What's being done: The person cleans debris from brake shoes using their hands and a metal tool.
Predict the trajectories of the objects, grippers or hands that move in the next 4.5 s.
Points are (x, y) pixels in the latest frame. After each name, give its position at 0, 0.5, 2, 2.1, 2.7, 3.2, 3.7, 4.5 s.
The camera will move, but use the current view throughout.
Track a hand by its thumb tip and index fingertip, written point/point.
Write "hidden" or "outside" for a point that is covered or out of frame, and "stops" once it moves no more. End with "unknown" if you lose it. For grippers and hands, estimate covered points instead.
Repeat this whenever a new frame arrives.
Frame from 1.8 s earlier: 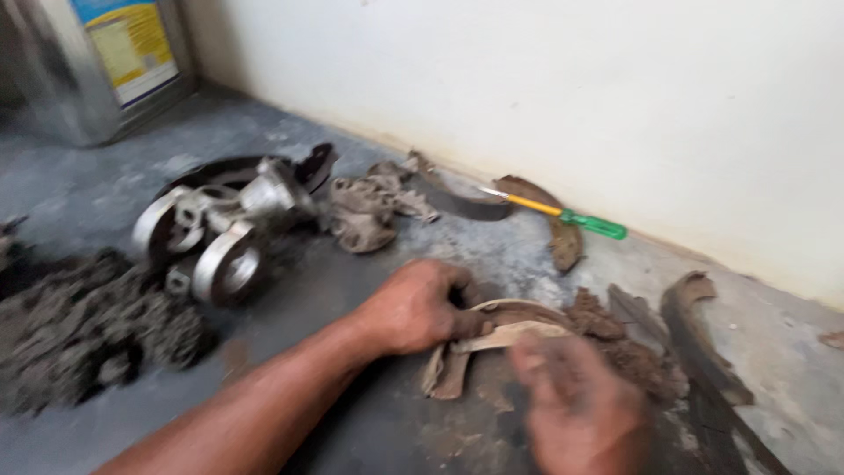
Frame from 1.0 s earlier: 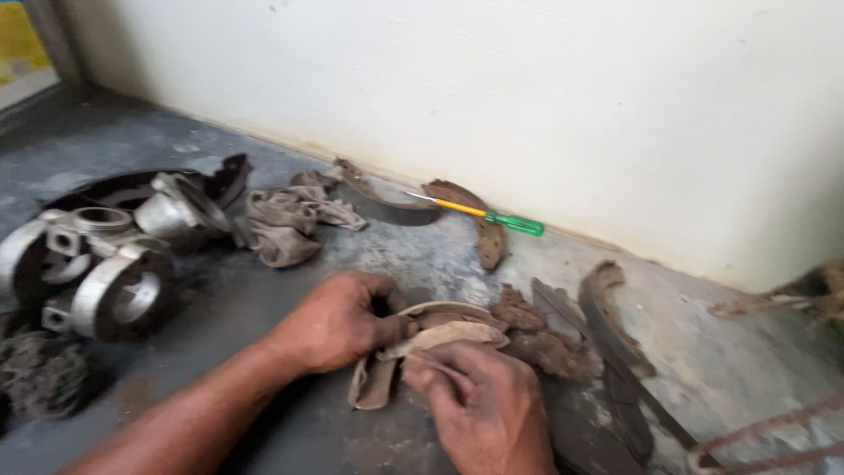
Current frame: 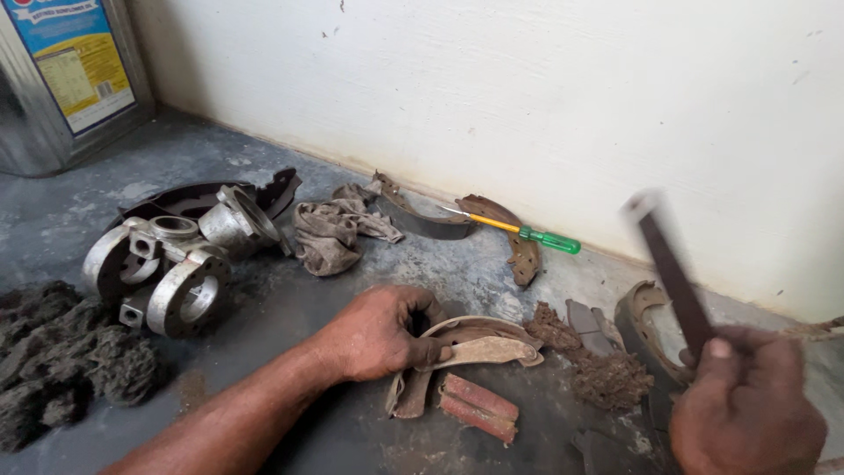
long flat metal blade: (692, 317) (698, 292) (695, 386) (697, 383) (693, 376) (667, 392) (670, 392) (680, 349)
right hand: (723, 349)/(729, 349) (610, 345)/(597, 355) (560, 351)/(565, 344) (558, 350)/(563, 344) (547, 352)/(551, 347) (527, 356)/(535, 352) (532, 353)/(536, 348) (551, 342)/(559, 331)

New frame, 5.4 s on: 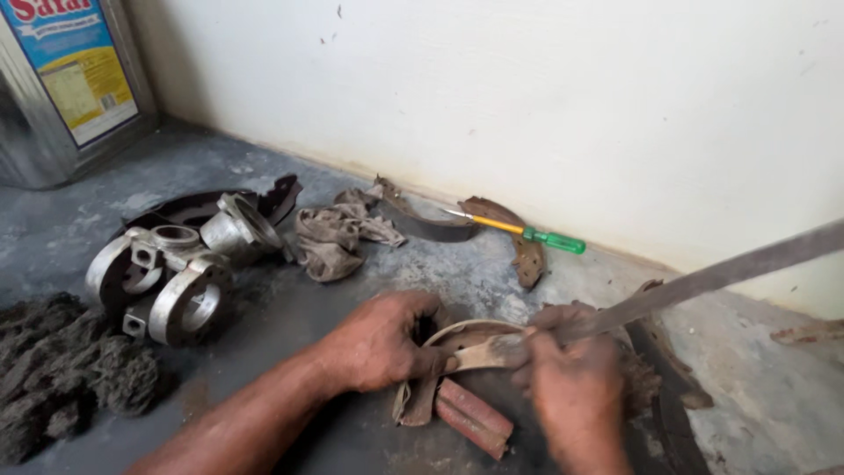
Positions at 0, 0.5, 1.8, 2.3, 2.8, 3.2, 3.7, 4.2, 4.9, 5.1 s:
long flat metal blade: (679, 289) (660, 307) (630, 313) (634, 297) (651, 326) (652, 321) (638, 310) (616, 315) (607, 330) (603, 325)
dusty brake shoe with pale lever: (467, 354) (464, 353) (455, 355) (456, 351) (459, 354) (455, 353) (454, 354) (442, 352) stops
left hand: (452, 361)/(438, 329) (449, 360)/(434, 331) (422, 384)/(436, 337) (422, 385)/(435, 336) (422, 385)/(438, 336) (422, 383)/(434, 337) (415, 386)/(435, 343) (408, 425)/(449, 349) (409, 422)/(446, 358) (407, 423)/(439, 358)
right hand: (542, 332)/(545, 324) (538, 330)/(537, 328) (514, 334)/(517, 327) (507, 340)/(510, 335) (527, 341)/(530, 334) (522, 346)/(528, 339) (499, 339)/(503, 337) (488, 342)/(493, 338) (477, 348)/(478, 350) (503, 342)/(506, 337)

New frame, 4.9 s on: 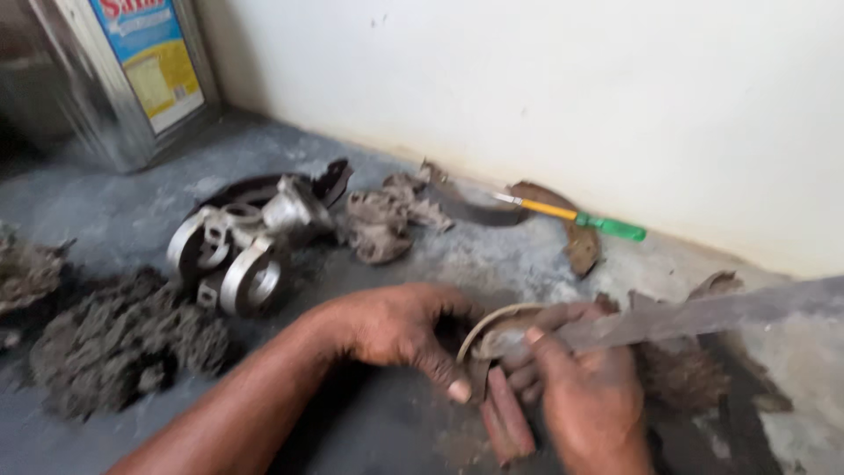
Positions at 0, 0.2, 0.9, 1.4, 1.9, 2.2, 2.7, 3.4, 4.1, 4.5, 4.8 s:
long flat metal blade: (673, 318) (667, 313) (694, 303) (698, 307) (702, 334) (710, 337) (760, 317) (786, 295) (784, 313) (801, 303) (811, 313)
dusty brake shoe with pale lever: (491, 338) (495, 337) (499, 333) (494, 335) (496, 337) (497, 337) (516, 335) (522, 333) (531, 333) (521, 332) (522, 333)
left hand: (459, 403)/(495, 343) (457, 404)/(488, 343) (457, 399)/(493, 333) (463, 401)/(498, 336) (457, 401)/(492, 337) (460, 399)/(494, 336) (495, 355)/(485, 329) (499, 351)/(488, 326) (492, 352)/(482, 324) stops
right hand: (528, 334)/(528, 336) (555, 328)/(558, 323) (563, 325)/(568, 316) (540, 326)/(544, 320) (557, 328)/(561, 325) (562, 330)/(568, 324) (583, 328)/(591, 319) (600, 318)/(608, 311) (614, 319)/(616, 310) (618, 319)/(618, 311) (627, 319)/(631, 308)

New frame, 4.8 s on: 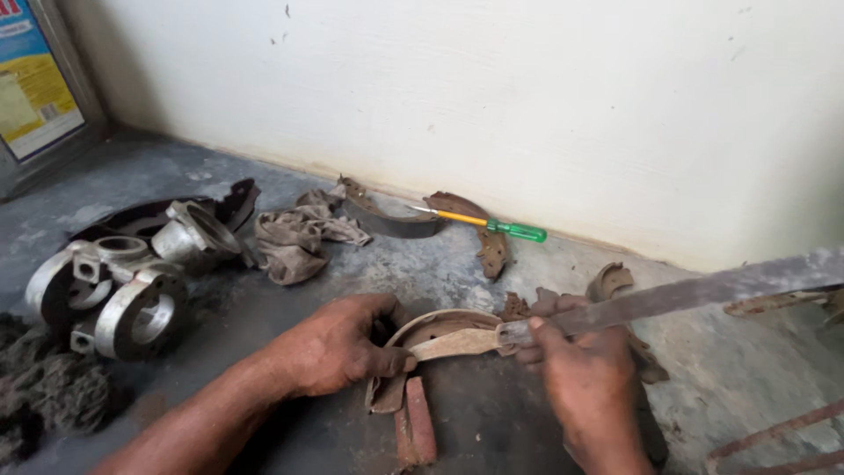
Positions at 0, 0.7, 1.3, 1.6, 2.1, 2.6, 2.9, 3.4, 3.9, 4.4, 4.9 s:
long flat metal blade: (673, 297) (684, 303) (668, 298) (668, 305) (654, 291) (651, 295) (661, 311) (666, 299) (600, 395) (550, 423) (551, 422)
left hand: (409, 363)/(399, 337) (415, 368)/(401, 335) (407, 367)/(397, 332) (405, 365)/(397, 329) (407, 370)/(402, 337) (413, 367)/(400, 338) (409, 370)/(401, 340) (413, 371)/(406, 340) (408, 375)/(395, 341) (405, 370)/(420, 326) (409, 371)/(421, 328)
right hand: (533, 318)/(536, 308) (541, 324)/(538, 318) (524, 325)/(525, 321) (531, 325)/(531, 317) (514, 326)/(515, 319) (497, 329)/(502, 320) (526, 326)/(530, 319) (519, 323)/(519, 317) (511, 357)/(510, 343) (510, 380)/(502, 361) (509, 383)/(506, 365)

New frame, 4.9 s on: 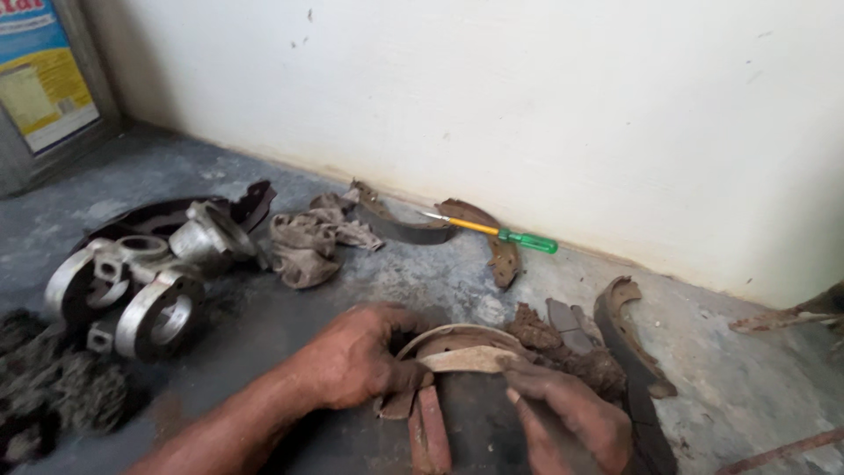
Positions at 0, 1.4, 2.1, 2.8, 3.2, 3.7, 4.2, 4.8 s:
long flat metal blade: (561, 435) (513, 436) (526, 432) (530, 436) (489, 438) (590, 400) (542, 403) (539, 391)
right hand: (520, 394)/(518, 376) (485, 397)/(479, 382) (500, 391)/(495, 375) (510, 395)/(500, 374) (477, 394)/(477, 382) (577, 366)/(577, 332) (560, 411)/(541, 346) (546, 405)/(527, 345)

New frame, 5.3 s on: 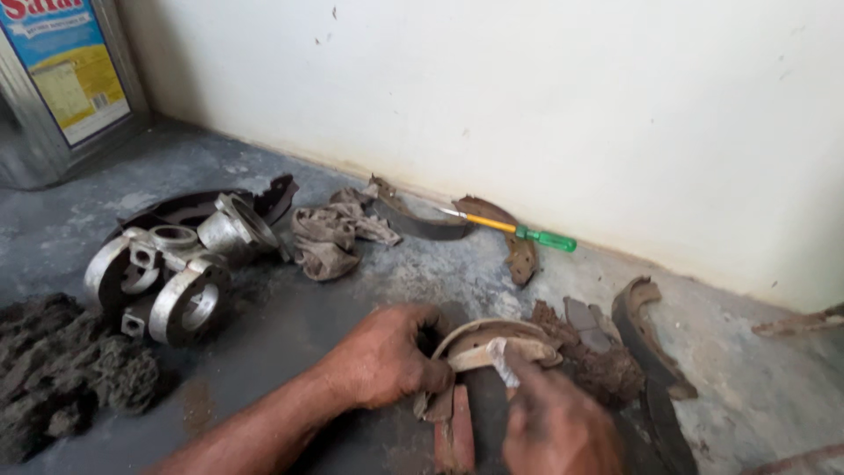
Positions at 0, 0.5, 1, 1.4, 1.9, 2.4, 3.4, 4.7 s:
long flat metal blade: (510, 373) (504, 373) (505, 371) (505, 379) (565, 373) hidden hidden hidden
right hand: (517, 404)/(509, 346) (511, 387)/(506, 339) (520, 398)/(512, 349) (514, 407)/(506, 348) (558, 393)/(564, 340) (540, 393)/(531, 342) (530, 378)/(518, 325) (536, 409)/(523, 351)

